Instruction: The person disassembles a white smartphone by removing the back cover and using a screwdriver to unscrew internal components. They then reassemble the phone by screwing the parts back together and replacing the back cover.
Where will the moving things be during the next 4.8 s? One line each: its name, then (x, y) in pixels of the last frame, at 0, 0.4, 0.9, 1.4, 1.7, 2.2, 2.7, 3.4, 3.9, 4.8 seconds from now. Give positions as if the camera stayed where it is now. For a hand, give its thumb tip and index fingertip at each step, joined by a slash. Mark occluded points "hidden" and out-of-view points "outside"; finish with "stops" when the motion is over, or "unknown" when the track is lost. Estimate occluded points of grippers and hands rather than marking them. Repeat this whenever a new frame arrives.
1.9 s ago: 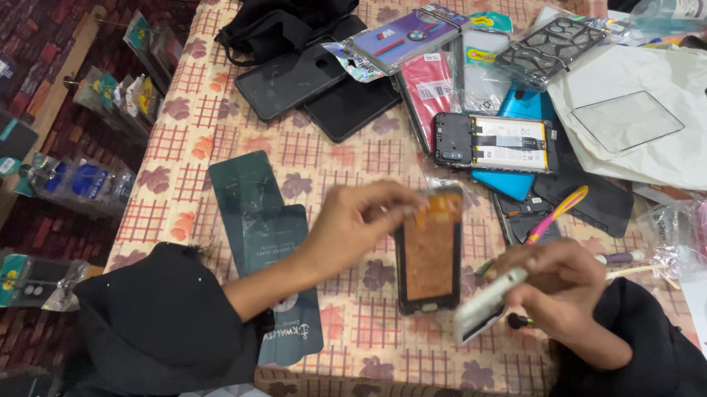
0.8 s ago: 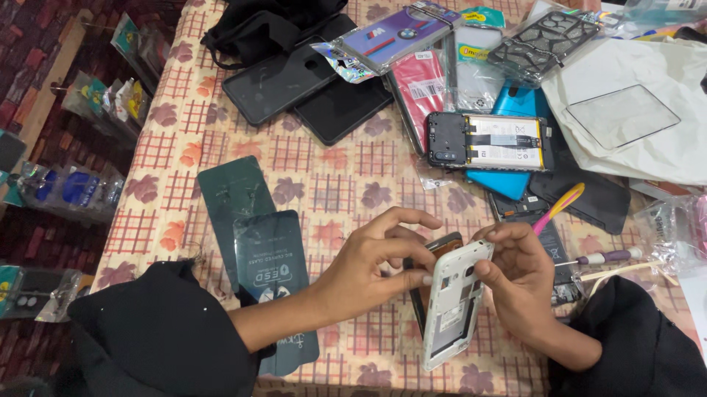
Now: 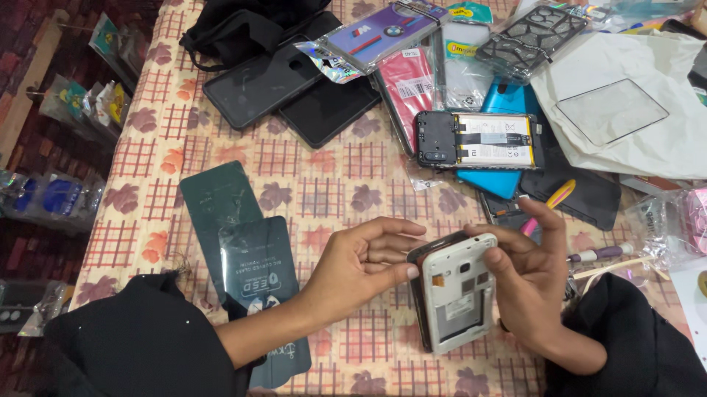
white smartphone body: (461, 293) (461, 294) (459, 300) (457, 305) (450, 305) (431, 298) (423, 288) (411, 264) (413, 270) (412, 271)
left hand: (413, 271)/(422, 232) (425, 290)/(427, 242) (423, 299)/(425, 254) (423, 294)/(424, 258) (417, 289)/(413, 240) (404, 269)/(389, 219) (393, 251)/(373, 216) (378, 230)/(373, 194) (383, 238)/(365, 217) (377, 237)/(379, 203)
right hand: (489, 250)/(520, 206) (488, 252)/(526, 206) (494, 262)/(531, 217) (496, 273)/(532, 241) (493, 274)/(539, 248) (437, 287)/(435, 248) (430, 304)/(420, 260) (432, 295)/(426, 253) (433, 306)/(429, 264) (434, 308)/(429, 266)

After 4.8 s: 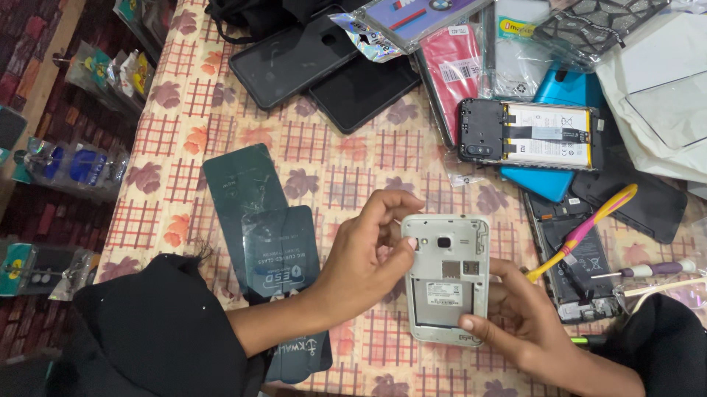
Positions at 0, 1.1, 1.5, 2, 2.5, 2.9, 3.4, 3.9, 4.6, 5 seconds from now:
white smartphone body: (446, 280) (459, 272) (459, 279) (457, 288) (457, 300) (455, 292) (456, 292) (474, 249) (450, 267) (444, 291)
left hand: (410, 244)/(415, 206) (424, 244)/(432, 225) (418, 243)/(428, 226) (418, 254)/(423, 249) (423, 268)/(417, 263) (418, 248)/(427, 243) (419, 252)/(429, 240) (427, 282)/(440, 253) (425, 260)/(428, 219) (422, 280)/(421, 228)
right hand: (467, 320)/(463, 272) (477, 314)/(481, 261) (474, 325)/(476, 272) (473, 341)/(474, 282) (475, 360)/(476, 291) (474, 351)/(475, 283) (475, 344)/(474, 281) (484, 294)/(490, 240) (476, 302)/(477, 280) (549, 266)/(534, 233)

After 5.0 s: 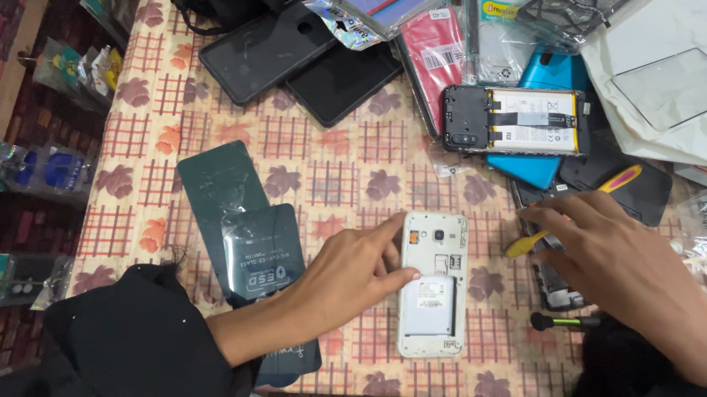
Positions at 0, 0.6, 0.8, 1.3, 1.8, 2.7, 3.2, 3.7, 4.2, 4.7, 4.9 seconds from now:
black and green screwdriver: (566, 322) (566, 322) (566, 322) (568, 296) (545, 241) (526, 236) (519, 244) (519, 242) (521, 242) (515, 247) (513, 250)
left hand: (410, 274)/(408, 219) (361, 199)/(362, 179) (338, 199)/(340, 177) (336, 222)/(345, 209) (345, 223)/(340, 221) (397, 229)/(399, 221) (387, 229)/(391, 226) (348, 217)/(355, 212) (333, 236)/(332, 225) (365, 231)/(370, 224) (422, 254)/(420, 252)
right hand: (543, 252)/(527, 217) (581, 228)/(568, 207) (574, 312)/(573, 270) (555, 299)/(547, 267) (554, 248)/(592, 225) (501, 253)/(559, 233) (502, 263)/(532, 240) (498, 262)/(549, 245) (567, 237)/(503, 236) (494, 256)/(529, 237) (485, 258)/(541, 242)

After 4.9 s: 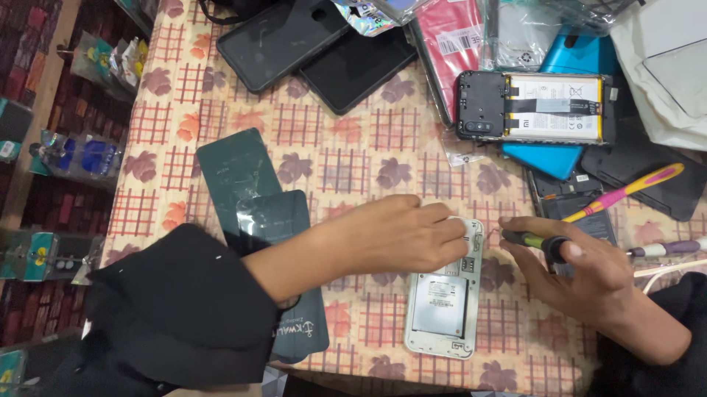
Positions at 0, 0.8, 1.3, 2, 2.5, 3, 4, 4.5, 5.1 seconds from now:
left hand: (437, 242)/(436, 240) (444, 238)/(446, 236) (445, 239)/(452, 235) (440, 241)/(451, 236) (433, 239)/(467, 232) (365, 199)/(363, 201) (473, 225)/(477, 222) (466, 223)/(475, 220) (475, 221)/(476, 215)
right hand: (505, 249)/(564, 233) (502, 252)/(567, 235) (504, 254)/(562, 241) (499, 256)/(561, 245) (500, 254)/(565, 239) (534, 252)/(516, 227) (510, 247)/(576, 227) stops

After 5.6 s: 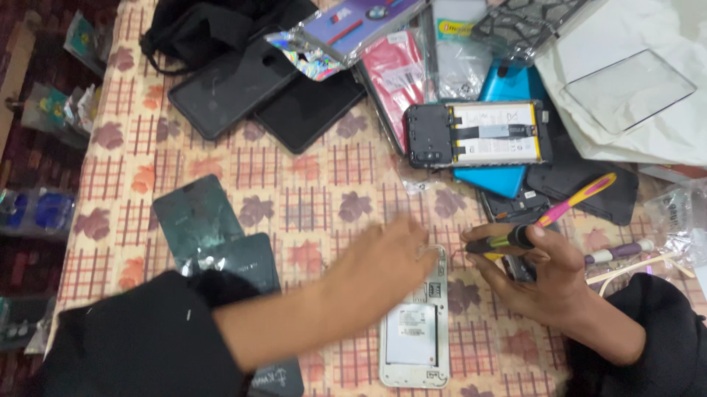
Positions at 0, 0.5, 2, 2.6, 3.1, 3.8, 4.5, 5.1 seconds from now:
black and green screwdriver: (497, 241) (516, 242) (496, 248) (500, 248) (487, 255) (497, 259) (489, 242) (489, 243)
left hand: (403, 280)/(417, 257) (422, 336)/(416, 286) (404, 339)/(400, 319) (409, 343)/(403, 318) (408, 345)/(406, 319) (412, 346)/(401, 321) (419, 349)/(412, 309) (425, 342)/(419, 301)
right hand: (475, 260)/(525, 230) (483, 261)/(556, 232) (473, 258)/(533, 240) (471, 260)/(535, 234) (474, 280)/(510, 241) (471, 266)/(528, 242) (465, 264)/(518, 223) (456, 252)/(529, 218)

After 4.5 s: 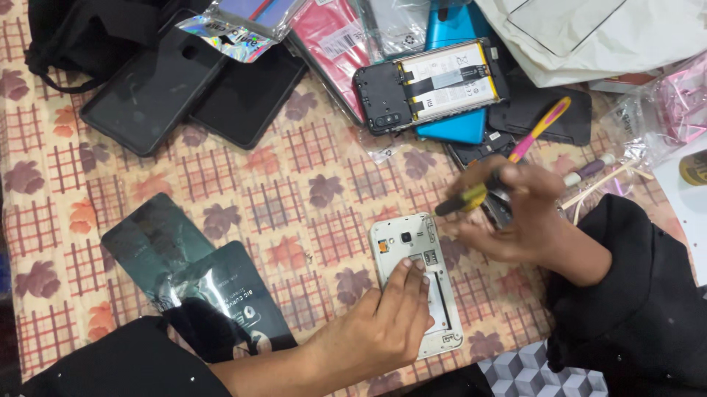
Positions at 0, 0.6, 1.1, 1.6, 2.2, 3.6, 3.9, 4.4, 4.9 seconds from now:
black and green screwdriver: (470, 196) (469, 197) (460, 183) (477, 200) (466, 226) (458, 238) (454, 243) (457, 237) (454, 228)
right hand: (448, 222)/(496, 173) (438, 213)/(505, 165) (443, 207)/(492, 154) (454, 226)/(511, 176) (442, 246)/(486, 200) (436, 272)/(468, 222) (431, 257)/(448, 225) (431, 250)/(469, 218) (438, 252)/(475, 217)

